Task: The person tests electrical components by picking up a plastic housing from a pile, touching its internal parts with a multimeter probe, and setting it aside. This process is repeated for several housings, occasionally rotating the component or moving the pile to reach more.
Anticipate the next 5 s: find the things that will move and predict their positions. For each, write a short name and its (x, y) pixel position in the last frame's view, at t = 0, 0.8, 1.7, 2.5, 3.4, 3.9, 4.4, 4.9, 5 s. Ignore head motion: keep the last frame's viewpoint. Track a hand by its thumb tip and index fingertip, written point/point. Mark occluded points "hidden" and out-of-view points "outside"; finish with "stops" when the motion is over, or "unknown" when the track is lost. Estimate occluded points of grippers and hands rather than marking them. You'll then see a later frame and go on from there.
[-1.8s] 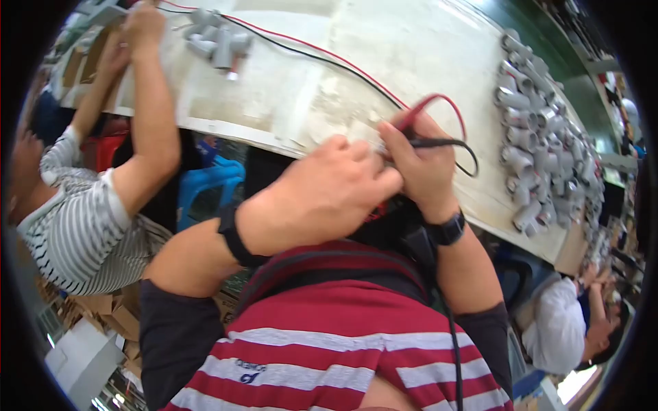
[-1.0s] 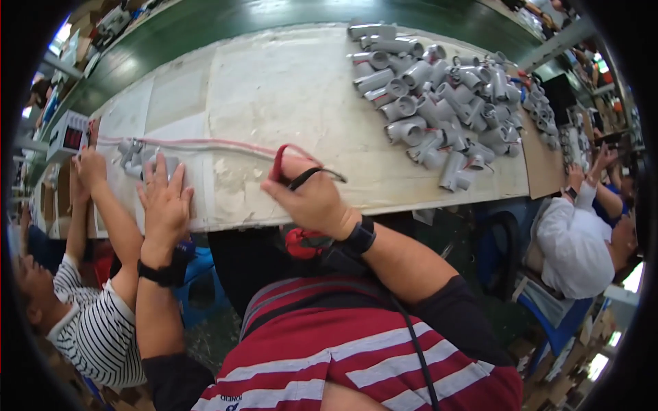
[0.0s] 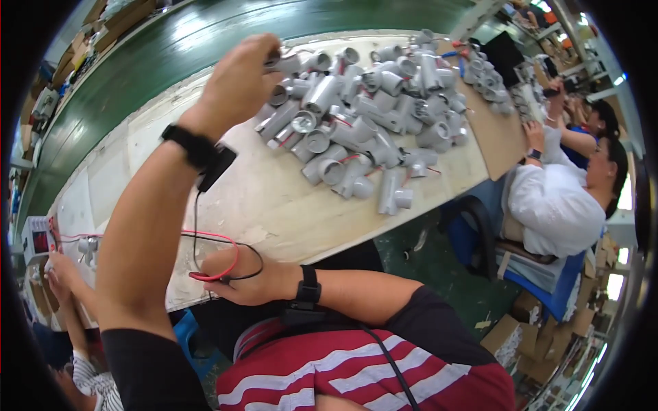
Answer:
red and black test probes: (209, 277) (205, 251) (225, 234) (216, 235) (215, 235) (214, 235) (218, 236) stops
gray plastic housing: (286, 65) (168, 302) (201, 296) (194, 294) (188, 296) (184, 294) (181, 285) (133, 265) (135, 254)
left hand: (279, 74)/(275, 45) (174, 311)/(152, 275) (227, 300)/(192, 276) (224, 296)/(192, 273) (218, 295)/(181, 259) (217, 293)/(179, 257) (207, 280)/(176, 252) (149, 264)/(127, 243) (150, 259)/(128, 236)
right hand: (211, 289)/(212, 280) (203, 272)/(211, 260) (205, 241)/(209, 236) (199, 247)/(202, 240) (197, 246)/(201, 240) (198, 247)/(202, 241) (201, 243)/(206, 239) stops

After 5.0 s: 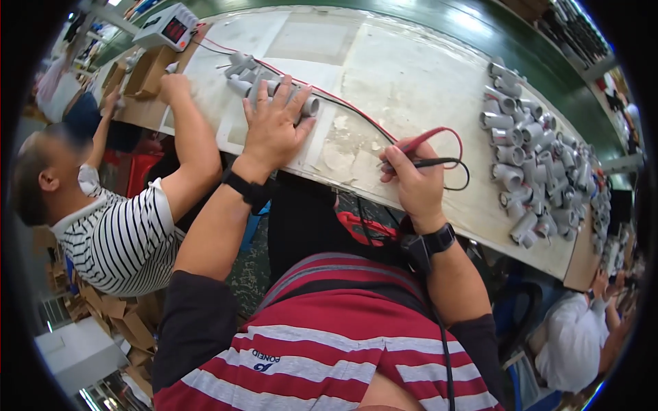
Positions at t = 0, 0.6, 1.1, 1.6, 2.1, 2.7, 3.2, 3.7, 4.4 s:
red and black test probes: (411, 155) (390, 155) (371, 166) (375, 168) (417, 150) (395, 145) (394, 150) stops
gray plastic housing: (302, 103) hidden hidden hidden (248, 84) stops
gray plastic housing: hidden (513, 92) (504, 86) (482, 76) (328, 165) (344, 190) (345, 197) (351, 197) hidden
left hand: (303, 120)/(306, 86) (375, 58)/(389, 35) (499, 79)/(507, 69) (469, 78)/(482, 65) (330, 170)/(330, 147) (336, 197)/(349, 174) (343, 195)/(350, 177) (344, 194)/(360, 182) unknown
right hand: (391, 147)/(392, 145) (369, 154)/(376, 155) (359, 166)/(363, 166) (358, 171)/(366, 166) (395, 140)/(394, 140) (369, 142)/(374, 144) stops

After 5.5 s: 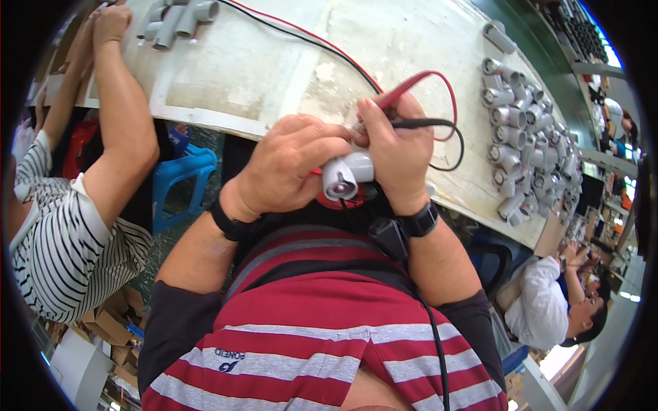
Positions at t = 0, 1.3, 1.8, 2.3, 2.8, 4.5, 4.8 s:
red and black test probes: (394, 111) (379, 126) (373, 134) (416, 112) (402, 114) (391, 122) (390, 125)
gray plastic housing: (345, 174) hidden hidden (215, 33) stops
gray plastic housing: (499, 37) (499, 37) (495, 24) (321, 141) (339, 161) (330, 172) (328, 170)
left hand: (330, 167)/(355, 151) (466, 32)/(474, 18) (488, 28)/(499, 16) (331, 164)/(317, 112) (344, 177)/(347, 123) (346, 190)/(328, 139) (342, 187)/(324, 139)
right hand: (363, 104)/(367, 108) (358, 132)/(369, 125) (353, 139)/(363, 132) (382, 104)/(380, 105) (369, 106)/(371, 108) (360, 115)/(368, 114) (359, 117)/(366, 116)

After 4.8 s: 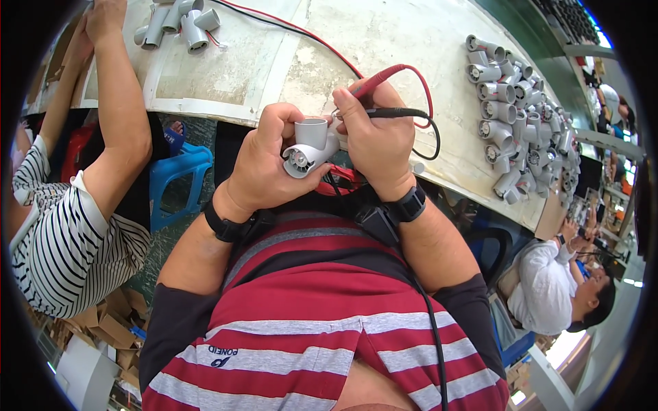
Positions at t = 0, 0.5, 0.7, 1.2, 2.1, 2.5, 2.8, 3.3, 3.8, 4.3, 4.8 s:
red and black test probes: (370, 101) (374, 104) (375, 105) (375, 100) (375, 103) (375, 105) (358, 94) (381, 104) (346, 108) (304, 96) (328, 91)
gray plastic housing: (309, 148) (310, 150) (311, 150) (316, 154) (320, 141) (324, 131) (310, 123) (218, 33) hidden hidden hidden
gray plastic housing: (484, 47) (484, 47) (484, 47) (484, 47) (484, 47) (484, 47) (484, 47) (484, 47) (484, 47) (469, 41) outside
left hand: (325, 165)/(303, 117) (329, 167)/(306, 120) (331, 167)/(308, 118) (327, 167)/(312, 121) (331, 162)/(321, 108) (334, 158)/(324, 97) (326, 145)/(312, 91) (232, 55)/(204, 21) outside (459, 41)/(452, 31) outside
right hand: (337, 94)/(346, 94) (341, 99)/(347, 95) (343, 100)/(349, 98) (343, 94)/(350, 93) (344, 99)/(351, 98) (346, 98)/(351, 100) (327, 88)/(336, 93) (354, 96)/(354, 97) (329, 112)/(338, 108) (304, 113)/(308, 105) (324, 103)/(334, 95)

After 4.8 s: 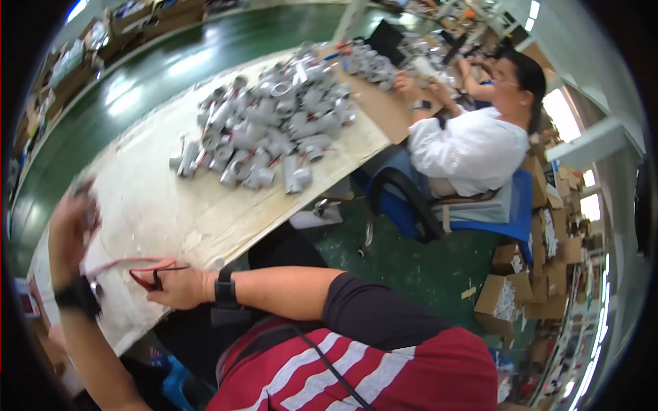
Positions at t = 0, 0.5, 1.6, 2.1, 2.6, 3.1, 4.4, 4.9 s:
red and black test probes: (147, 282) (156, 257) (145, 255) (146, 259) (153, 267) (151, 265) (150, 260) (158, 255)
gray plastic housing: (86, 203) (118, 307) (144, 298) (159, 310) (164, 318) (165, 318) (132, 290) (83, 288)
left hand: (80, 197)/(92, 178) (121, 303)/(111, 292) (160, 304)/(136, 297) (160, 317)/(144, 298) (159, 320)/(152, 304) (156, 318)/(151, 308) (152, 306)/(137, 288) (94, 296)/(82, 282)
right hand: (153, 289)/(151, 280) (143, 272)/(147, 268) (135, 271)/(141, 266) (136, 273)/(141, 270) (141, 278)/(147, 275) (141, 274)/(143, 270) (138, 268)/(143, 267) (145, 270)/(153, 274)

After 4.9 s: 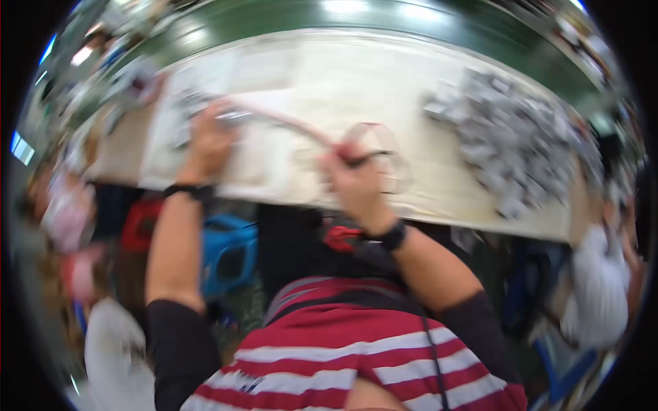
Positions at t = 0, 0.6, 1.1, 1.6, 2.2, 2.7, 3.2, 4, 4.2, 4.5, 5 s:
red and black test probes: (350, 156) (286, 190) (275, 176) (362, 155) (330, 156) (330, 160) (330, 161) (326, 159) stops
gray plastic housing: (440, 107) (440, 107) (420, 88) (288, 197) (302, 207) (307, 208) (299, 207) (286, 205) (279, 203) (279, 192) (281, 170)
left hand: (232, 132)/(230, 112) (405, 107)/(420, 87) (408, 96)/(431, 80) (287, 208)/(290, 177) (300, 220)/(306, 194) (306, 223)/(307, 192) unknown
right hand: (324, 156)/(328, 165) (302, 194)/(308, 191) (293, 192)/(299, 187) (333, 158)/(339, 153) (304, 162)/(312, 159) (305, 164)/(313, 161) (307, 165)/(313, 161) (303, 164)/(312, 161) stops

